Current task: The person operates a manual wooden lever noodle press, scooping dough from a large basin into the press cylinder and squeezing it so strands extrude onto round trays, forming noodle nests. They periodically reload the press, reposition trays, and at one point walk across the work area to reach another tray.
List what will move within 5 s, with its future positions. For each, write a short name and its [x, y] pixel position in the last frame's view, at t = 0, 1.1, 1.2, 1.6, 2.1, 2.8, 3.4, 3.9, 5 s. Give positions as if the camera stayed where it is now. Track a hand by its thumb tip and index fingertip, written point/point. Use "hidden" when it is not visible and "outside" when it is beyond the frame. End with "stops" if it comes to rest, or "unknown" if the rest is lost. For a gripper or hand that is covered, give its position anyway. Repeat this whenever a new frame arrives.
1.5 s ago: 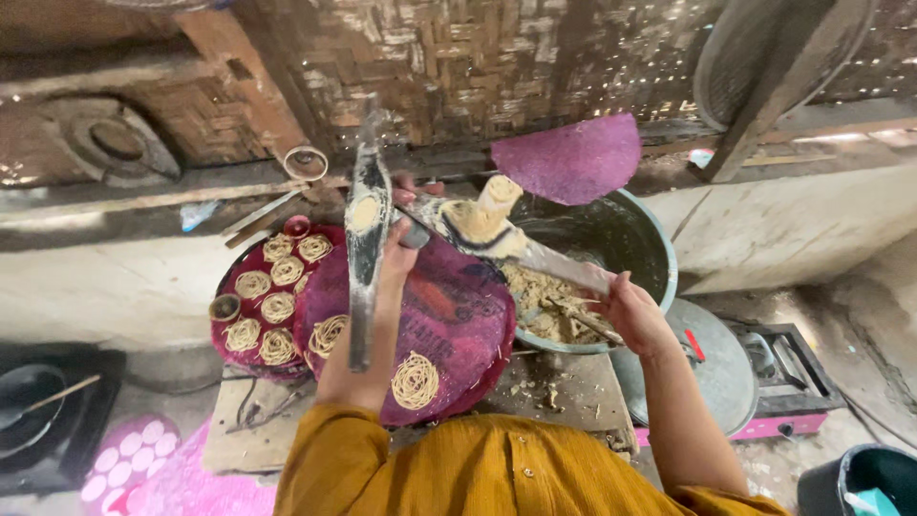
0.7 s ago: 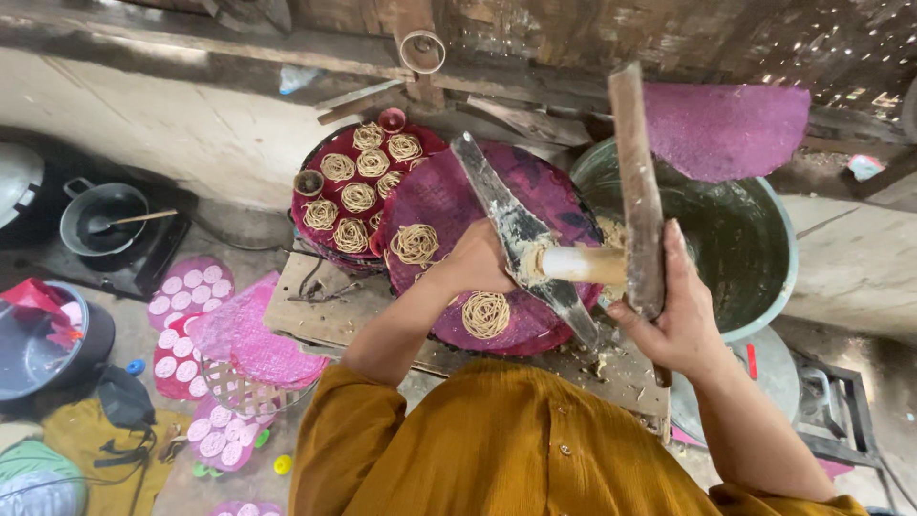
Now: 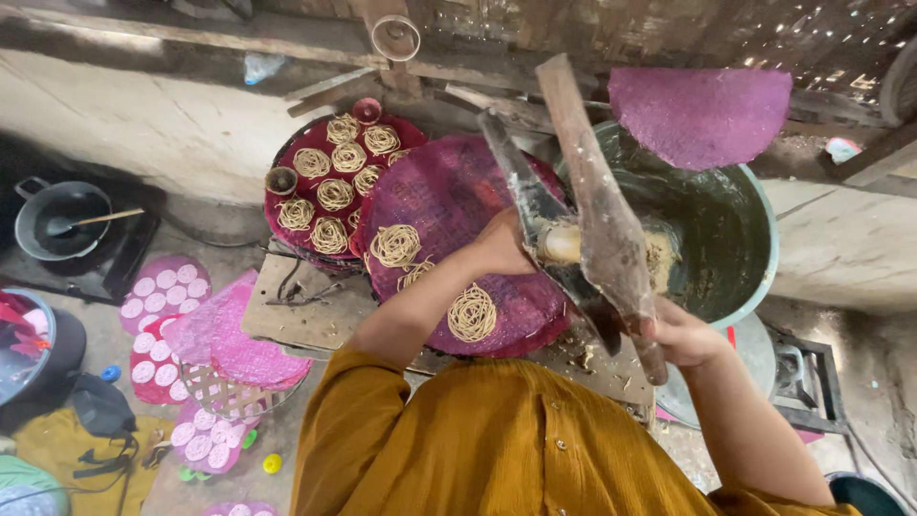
dark press handle with metal cylinder: [547, 236] [674, 263] [677, 252] [604, 299] [582, 284] [567, 282] [556, 289] [588, 278] [506, 238]
wooden press handle with plunger: [608, 236] [714, 256] [721, 246] [710, 267] [643, 257] [617, 263] [600, 279] [633, 273] [546, 229]
left hand: [562, 268]/[572, 224] [619, 120]/[593, 109] [602, 119]/[586, 115] [537, 170]/[648, 76] [545, 154]/[576, 109] [482, 122]/[518, 137] [473, 135]/[502, 156] [507, 118]/[539, 146] [379, 108]/[420, 131]
right hand: [638, 332]/[613, 261] [696, 316]/[685, 310] [699, 323]/[690, 302] [756, 389]/[628, 344] [693, 329]/[619, 308] [685, 361]/[637, 316] [675, 378]/[636, 348] [690, 354]/[650, 331] [614, 282]/[603, 287]

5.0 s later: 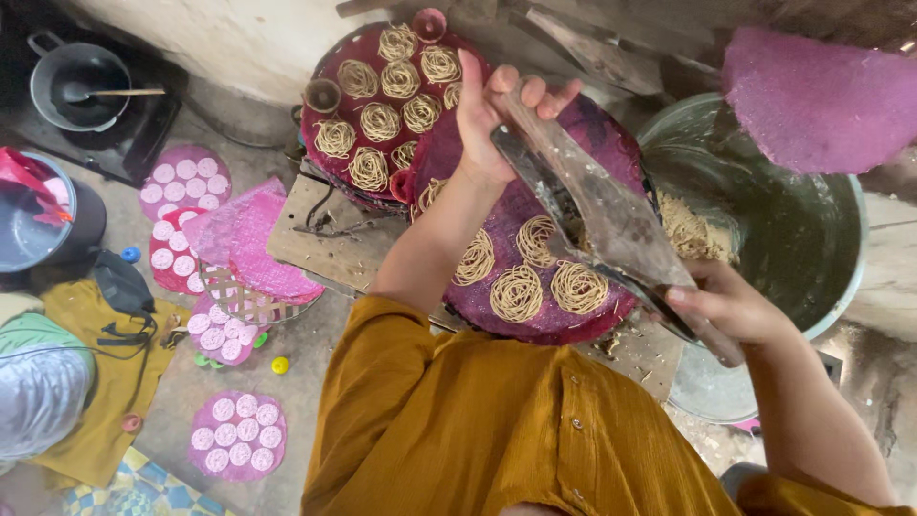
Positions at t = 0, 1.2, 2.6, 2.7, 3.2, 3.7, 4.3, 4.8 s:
dark press handle with metal cylinder: [569, 225] [540, 168] [515, 190] [530, 193] [639, 216] [653, 220] [656, 221] [638, 270]
wooden press handle with plunger: [616, 225] [569, 149] [548, 182] [565, 184] [674, 205] [691, 212] [692, 208] [666, 259]
left hand: [459, 50]/[503, 89] outside [405, 39]/[460, 14] [426, 34]/[481, 13] [568, 23]/[635, 12] [595, 28]/[663, 21] [591, 8]/outside [584, 81]/[642, 97]
right hand: [671, 293]/[652, 289] [626, 199]/[622, 202] [598, 229]/[594, 229] [614, 231]/[607, 225] [726, 264]/[705, 267] [740, 277]/[734, 276] [737, 277]/[738, 262] [706, 317]/[696, 312]

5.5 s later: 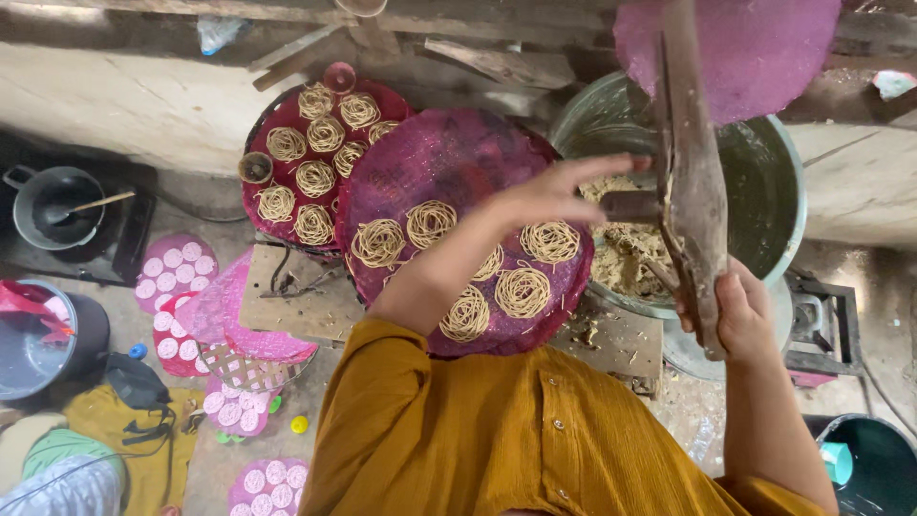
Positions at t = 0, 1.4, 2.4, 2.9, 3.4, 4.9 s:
dark press handle with metal cylinder: [652, 205] [645, 268] [552, 243] [566, 239] [581, 236] [631, 214]
wooden press handle with plunger: [695, 193] hidden [665, 259] [671, 249] [681, 244] [652, 274]
wooden dough spatula: [662, 275] [662, 275] [744, 233] [707, 271] [706, 242] [795, 178]
left hand: [609, 204]/[637, 153] [645, 283]/[650, 236] [561, 214]/[587, 201] [567, 191]/[604, 194] [577, 192]/[617, 201] [623, 225]/[617, 202]

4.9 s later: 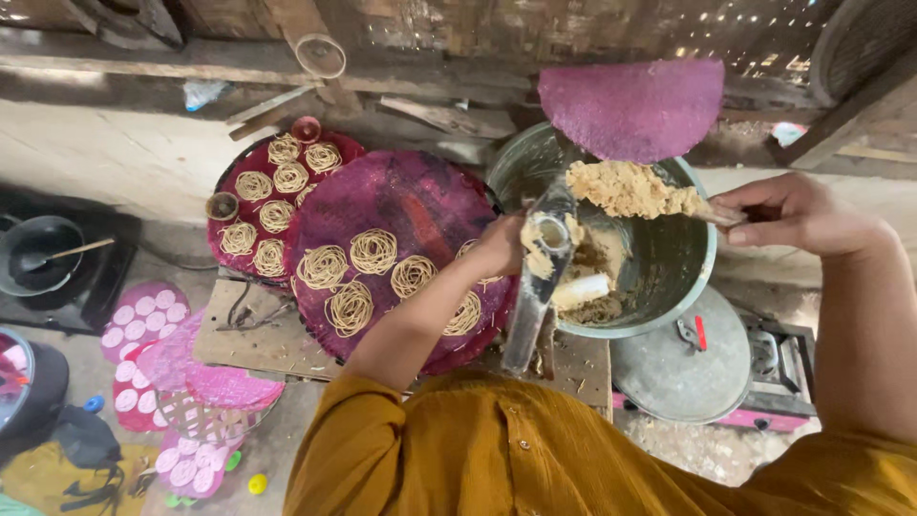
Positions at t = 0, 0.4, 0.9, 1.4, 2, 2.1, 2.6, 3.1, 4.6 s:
dark press handle with metal cylinder: [547, 241] [567, 244] [551, 232] [571, 241] [528, 208] [544, 207] [557, 201] [567, 202] [550, 197]
wooden press handle with plunger: [570, 297] [585, 287] [567, 291] [555, 299] [564, 276] [575, 278] [585, 271] [577, 272] [570, 274]
wooden dough spatula: [673, 202] [661, 230] [683, 217] [629, 218] [668, 187] [617, 188] [633, 204] [624, 197] [642, 184]
left hand: [540, 251]/[536, 231] [544, 244]/[550, 229] [541, 232]/[538, 221] [543, 232]/[543, 221] [530, 207]/[528, 193] [542, 207]/[540, 193] [552, 202]/[542, 185] [561, 199]/[552, 187] [544, 203]/[538, 193]
right hand: [734, 243]/[713, 215] [708, 244]/[695, 222] [684, 231]/[661, 202] [654, 214]/[669, 215] [687, 201]/[701, 187] [643, 217]/[653, 199] [663, 237]/[677, 221] [646, 230]/[660, 218] [668, 218]/[681, 205]

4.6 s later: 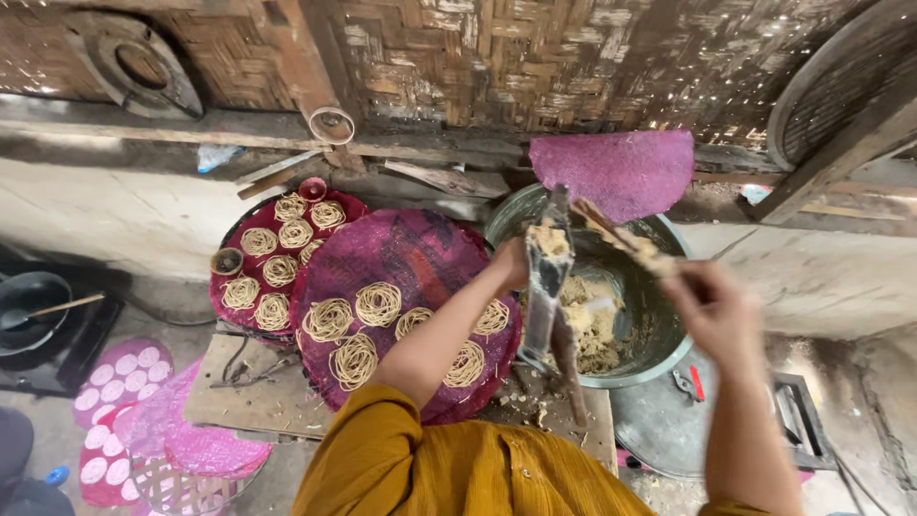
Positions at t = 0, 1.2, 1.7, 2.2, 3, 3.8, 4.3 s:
dark press handle with metal cylinder: [547, 258] [548, 253] [508, 222] [459, 198] [539, 299] [499, 293] [173, 389]
wooden press handle with plunger: [570, 333] [564, 327] [564, 336] [553, 293] [596, 237] [552, 214] [298, 271]
wooden dough spatula: [638, 251] [620, 284] [632, 283] [594, 333] [591, 315] [607, 342] hidden
left hand: [542, 264]/[536, 255] [539, 255]/[532, 239] [533, 263]/[543, 246] [489, 225]/[496, 206] [551, 289]/[551, 265] [510, 275]/[509, 252] [205, 342]/[194, 330]
right hand: [664, 281]/[675, 270] [647, 319]/[652, 312] [654, 310]/[659, 299] [618, 358]/[621, 350] [605, 350]/[605, 348] [617, 364]/[631, 360] [515, 280]/[517, 273]

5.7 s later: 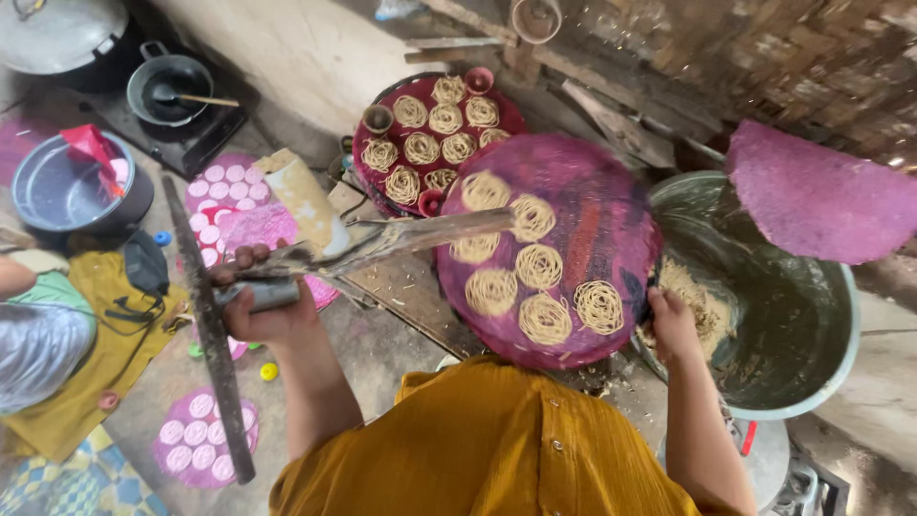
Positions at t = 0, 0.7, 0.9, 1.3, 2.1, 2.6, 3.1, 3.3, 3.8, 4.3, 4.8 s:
dark press handle with metal cylinder: [215, 308] [259, 278] [286, 265] [482, 226] [551, 251] [565, 255] [603, 301] [590, 259] [590, 242] [583, 241] [575, 270]
wooden press handle with plunger: [341, 241] [403, 229] [441, 236] [608, 355] [628, 267] [616, 249] [694, 283] [647, 246] [639, 231] [630, 240] [617, 275]
round tray with purple mesh liner: [547, 249] [539, 252] [531, 249] [511, 251] stops
left hand: [246, 294]/[229, 277] [297, 268]/[280, 243] [324, 257]/[310, 232] [521, 269]/[527, 243] [556, 276]/[561, 242] [567, 276]/[562, 249] [584, 193]/[653, 88] [534, 96]/[585, 83] [504, 75]/[543, 97] [494, 74]/[532, 102] [509, 115]/[538, 144]
right hand: [650, 288]/[641, 293] [617, 333]/[612, 331] [589, 347]/[581, 352] [689, 373]/[583, 354] [599, 342]/[663, 276] [631, 354]/[635, 268] [733, 377]/[633, 322] [688, 314]/[640, 290] [680, 319]/[656, 302] [668, 332]/[654, 299] [649, 356]/[635, 332]

